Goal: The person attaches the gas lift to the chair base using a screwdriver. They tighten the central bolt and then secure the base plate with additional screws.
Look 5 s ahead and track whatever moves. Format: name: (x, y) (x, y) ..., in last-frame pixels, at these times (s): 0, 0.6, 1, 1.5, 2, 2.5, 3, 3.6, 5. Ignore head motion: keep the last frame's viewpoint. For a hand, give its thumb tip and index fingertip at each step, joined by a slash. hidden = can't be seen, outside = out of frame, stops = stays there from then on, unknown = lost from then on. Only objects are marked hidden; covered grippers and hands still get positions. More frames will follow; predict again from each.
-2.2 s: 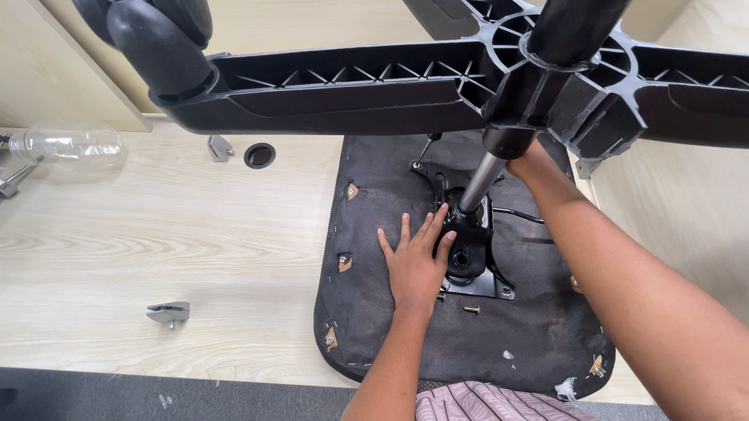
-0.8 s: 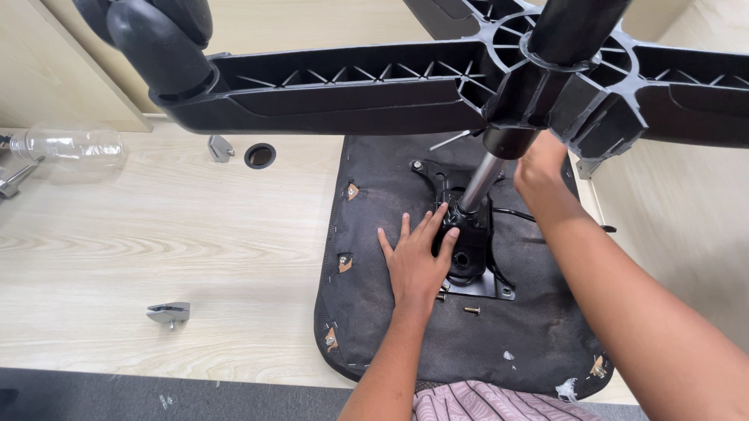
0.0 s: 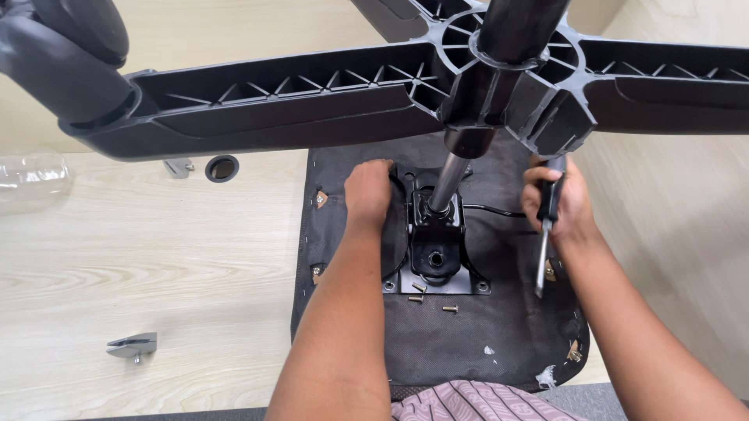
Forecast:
black-handled screwdriver: (547, 220) (505, 285) (507, 284) (506, 284) (506, 281) (508, 280) (509, 279) (511, 277) (501, 283)
left hand: (381, 170)/(388, 159) (376, 174)/(379, 168) (386, 156)/(375, 163) (382, 165)/(374, 169) (385, 164)/(375, 164) (382, 165)/(382, 167) (381, 164)/(373, 158) (387, 155)/(376, 165) (391, 280)/(386, 276)
right hand: (563, 145)/(552, 154) (488, 210)/(473, 227) (485, 209)/(468, 223) (486, 208)/(468, 222) (487, 207)/(471, 218) (485, 207)/(467, 217) (486, 206)/(468, 214) (489, 204)/(468, 212) (480, 218)/(476, 225)

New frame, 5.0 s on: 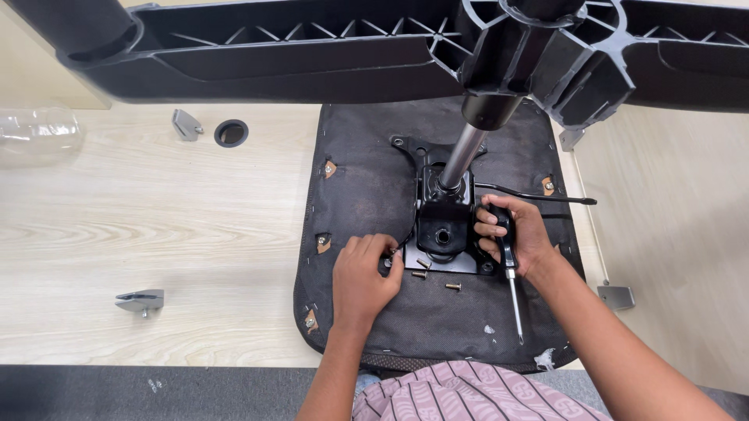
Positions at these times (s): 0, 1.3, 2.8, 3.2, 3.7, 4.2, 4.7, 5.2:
black-handled screwdriver: (509, 262) (415, 210) (360, 152) (348, 143) (333, 131) (339, 137) stops
left hand: (397, 253)/(393, 248) (378, 236)/(377, 228) (344, 196)/(325, 176) stops
right hand: (492, 196)/(488, 202) (450, 172)/(449, 164) (371, 141)/(381, 126) (347, 134)/(363, 121) (333, 111)/(338, 104) (347, 114)/(351, 103) (351, 116)/(359, 94) (352, 115)/(352, 103)

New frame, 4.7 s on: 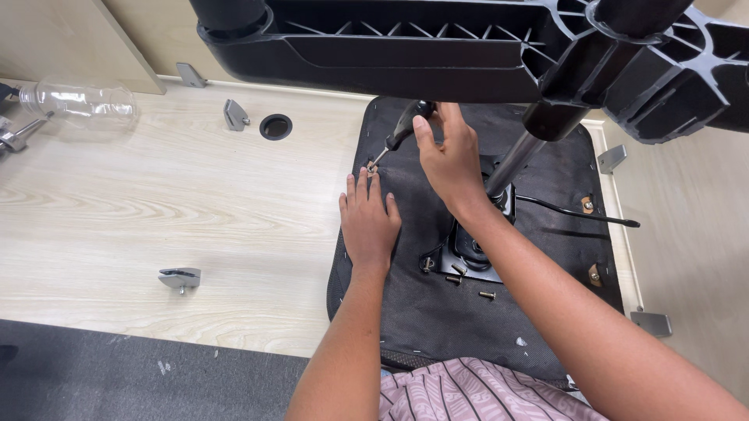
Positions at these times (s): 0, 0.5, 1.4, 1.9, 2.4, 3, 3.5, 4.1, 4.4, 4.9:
right hand: (412, 116)/(420, 96) (411, 115)/(412, 104) (396, 114)/(405, 118) (408, 111)/(413, 119) (407, 111)/(414, 113) (410, 106)/(411, 105) (397, 111)/(402, 107) (402, 112)/(405, 108) (396, 113)/(399, 113) (387, 111)/(395, 111)

